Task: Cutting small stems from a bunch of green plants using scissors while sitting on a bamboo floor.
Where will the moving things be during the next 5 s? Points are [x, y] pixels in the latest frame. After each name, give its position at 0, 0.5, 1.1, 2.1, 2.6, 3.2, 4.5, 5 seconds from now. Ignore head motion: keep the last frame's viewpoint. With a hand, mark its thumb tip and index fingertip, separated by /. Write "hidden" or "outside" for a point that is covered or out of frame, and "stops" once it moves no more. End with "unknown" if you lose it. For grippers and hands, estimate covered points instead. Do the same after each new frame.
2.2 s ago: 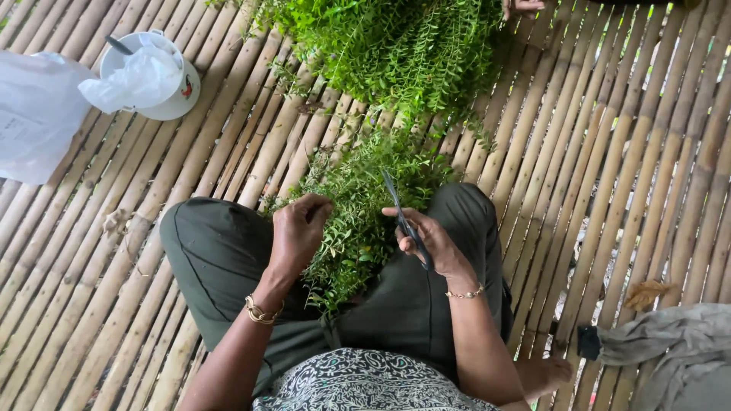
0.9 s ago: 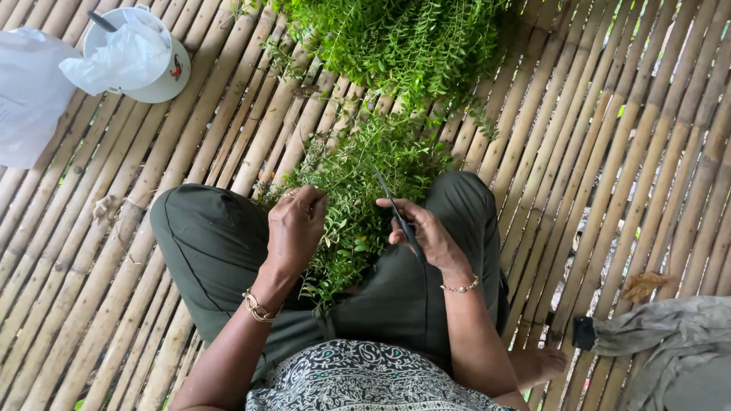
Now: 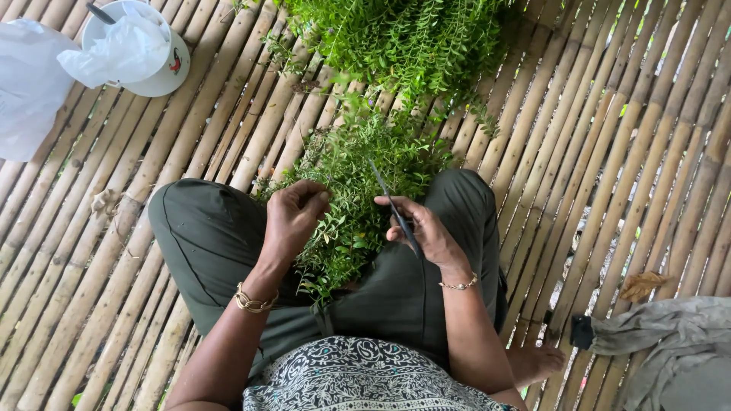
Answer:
black-handled scissors: [395, 212] [396, 222] [411, 203] [412, 205] [420, 192] [416, 201] [425, 201] [409, 206]
leafy green stem: hidden hidden hidden outside [333, 129] [344, 182] [342, 183] [334, 190]
left hand: [326, 195]/[331, 195] [339, 207]/[345, 204] [344, 102]/[337, 109] [406, 35]/[405, 28] [302, 187]/[307, 176] [278, 231]/[285, 226] [270, 226]/[275, 222] [264, 226]/[266, 223]
right hand: [381, 236]/[378, 200] [380, 246]/[372, 210] [420, 234]/[390, 197] [428, 216]/[387, 206] [425, 220]/[398, 186] [401, 228]/[398, 187] [418, 233]/[408, 178] [402, 237]/[396, 188]

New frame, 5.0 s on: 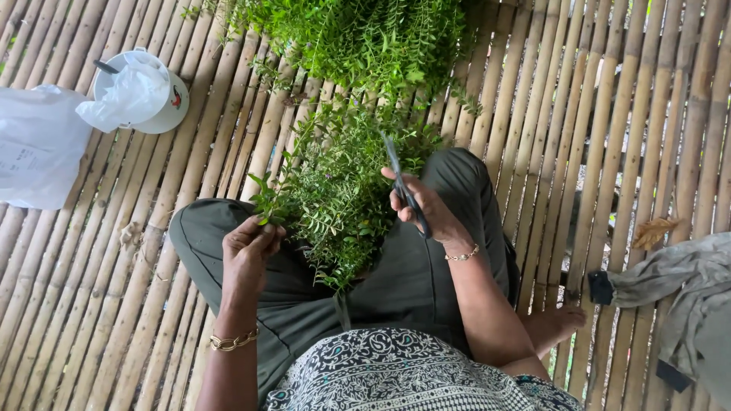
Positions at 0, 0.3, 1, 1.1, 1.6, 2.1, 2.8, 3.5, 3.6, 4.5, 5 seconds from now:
black-handled scissors: [402, 185] [397, 186] [394, 190] [394, 192] [394, 191] [384, 203] [388, 202] [376, 215] [377, 217] [428, 164] [416, 160]
left hand: [273, 225]/[274, 222] [281, 229]/[283, 225] [281, 239]/[284, 232] [278, 240]/[281, 233] [264, 246]/[270, 235] [298, 234]/[301, 230] [304, 225]/[309, 212] [317, 212]/[314, 204] [325, 209]/[320, 201] [343, 148]/[327, 128] [393, 23]/[381, 21]
right hand: [399, 213]/[388, 171] [393, 216]/[384, 172] [394, 223]/[381, 180] [393, 226]/[380, 182] [391, 224]/[381, 188] [382, 232]/[369, 192] [379, 231]/[368, 193] [374, 246]/[358, 210] [374, 244]/[358, 209] [426, 188]/[408, 155] [421, 172]/[394, 157]

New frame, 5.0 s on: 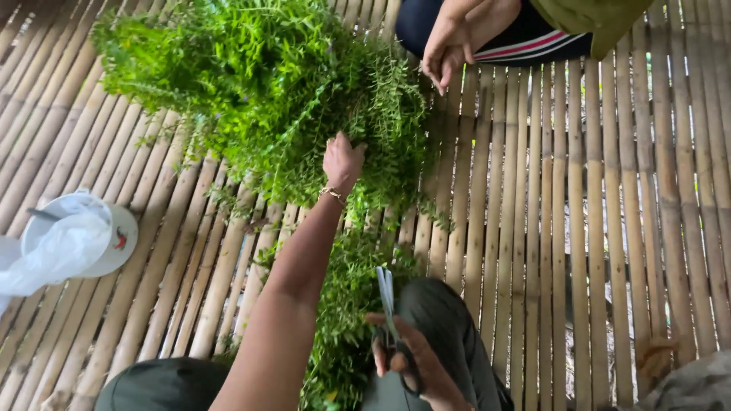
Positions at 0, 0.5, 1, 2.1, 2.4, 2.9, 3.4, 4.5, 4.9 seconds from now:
black-handled scissors: [391, 326] [397, 326] [394, 321] [386, 360] [376, 379] [374, 369] [368, 372] [346, 398] [348, 397]
leafy green stem: hidden [319, 134] [281, 192] [303, 322] [309, 346] [303, 365] [294, 354] [297, 348] [300, 348]
left hand: [359, 144]/[346, 142] [271, 118]/[276, 112] [245, 212]/[247, 220] [255, 388]/[258, 401] outside outside outside [263, 408]/[263, 405] [269, 408]/[268, 405]
right hand: [396, 353]/[366, 314] [403, 357]/[376, 314] [399, 357]/[373, 308] outside/[368, 342] outside/[355, 361] [362, 407]/[351, 357] outside/[352, 368] outside/[326, 390] outside/[328, 392]

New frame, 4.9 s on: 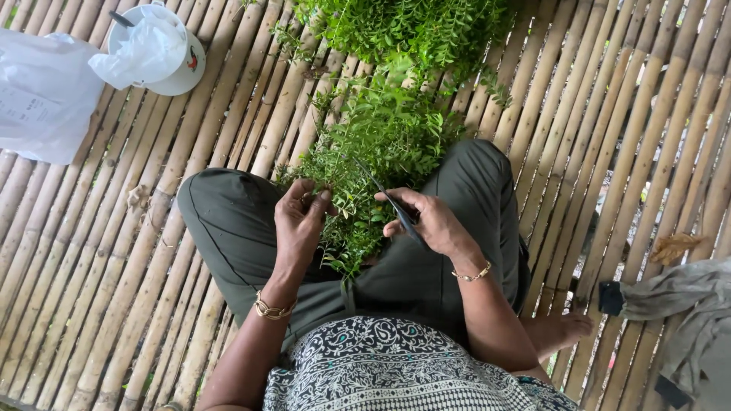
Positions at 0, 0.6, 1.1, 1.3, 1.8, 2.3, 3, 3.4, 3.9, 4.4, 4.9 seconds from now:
black-handled scissors: [393, 203] [387, 203] [398, 203] [412, 195] [406, 197] [402, 198] [398, 201] [391, 198] [391, 209] [388, 211] [417, 175]
leafy green stem: [362, 146] [360, 147] [358, 151] [355, 153] [363, 158] [366, 156] [349, 169] [353, 175] [348, 184] [355, 184] hidden
left hand: [330, 189]/[328, 189] [324, 190]/[327, 190] [317, 191]/[316, 189] [311, 191]/[307, 191] [324, 199]/[320, 199] [329, 198]/[327, 199] [317, 195]/[320, 189] [330, 197]/[332, 191] [325, 183]/[327, 182] [340, 183]/[341, 186] [375, 101]/[359, 86]
right hand: [385, 234]/[377, 195] [381, 239]/[373, 195] [390, 231]/[381, 192] [395, 221]/[390, 180] [394, 224]/[386, 189] [393, 228]/[383, 192] [388, 229]/[382, 192] [382, 227]/[375, 193] [380, 240]/[372, 200] [384, 235]/[371, 205] [405, 205]/[401, 171]

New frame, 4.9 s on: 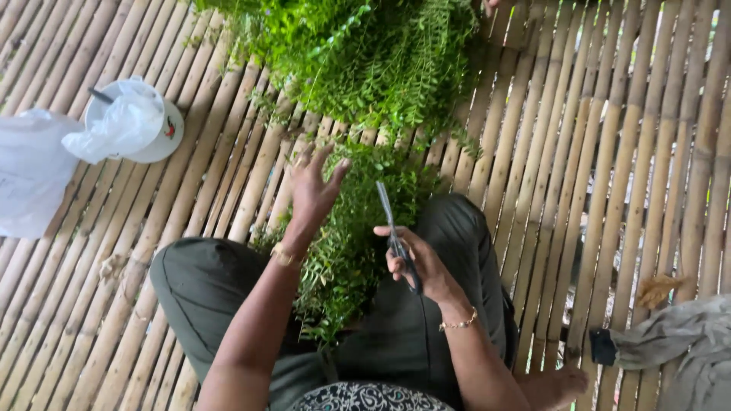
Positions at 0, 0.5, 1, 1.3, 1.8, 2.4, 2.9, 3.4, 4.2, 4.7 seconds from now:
black-handled scissors: [394, 235] [393, 233] [397, 244] [396, 237] [393, 231] [388, 228] [391, 234] [388, 248] [378, 262] [378, 264]
leafy green stem: hidden hidden [348, 18] [362, 14] [308, 59] [314, 123] [290, 110] [334, 170] [334, 240] [319, 237]
left hand: [347, 166]/[332, 151] [372, 209]/[372, 192] [340, 42]/[336, 24] [284, 48]/[294, 49] [231, 78]/[244, 32] [285, 183]/[286, 182] [225, 179]/[227, 174] [264, 228]/[268, 235] [271, 264]/[272, 268] [278, 246]/[275, 241]
right hand: [383, 266]/[377, 231] [402, 251]/[375, 229] [393, 259]/[378, 244] [396, 254]/[379, 234] [391, 258]/[376, 231] [386, 257]/[373, 229] [380, 263]/[374, 227] [386, 283]/[372, 235] [382, 305]/[365, 254] [379, 305]/[363, 259]

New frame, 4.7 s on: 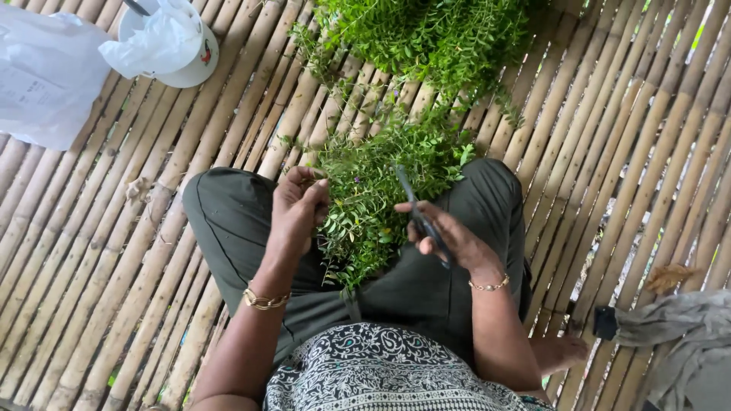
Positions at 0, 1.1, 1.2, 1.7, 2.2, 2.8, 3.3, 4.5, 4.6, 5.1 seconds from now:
black-handled scissors: [417, 212] [406, 231] [412, 234] [439, 186] [434, 198] [436, 186] [424, 198] [426, 200] [426, 202] [419, 207]
leafy green stem: [365, 177] [375, 204] [378, 208] hidden hidden hidden hidden hidden hidden hidden
leafy green stem: hidden hidden hidden hidden outside [375, 22] [374, 149] [388, 178] [388, 179] [376, 166]
left hand: [325, 181]/[321, 176] [361, 206]/[369, 202] [363, 210]/[370, 206] [390, 67]/[390, 60] outside [341, 56]/[337, 32] [336, 178]/[336, 175] [360, 211]/[358, 184] [359, 214]/[358, 188] [330, 191]/[329, 168]
right hand: [414, 251]/[402, 207] [393, 254]/[385, 221] [395, 251]/[387, 220] [442, 212]/[414, 189] [441, 200]/[412, 195] [437, 209]/[416, 183] [424, 226]/[408, 190] [413, 225]/[409, 193] [411, 227]/[408, 194] [407, 238]/[402, 202]

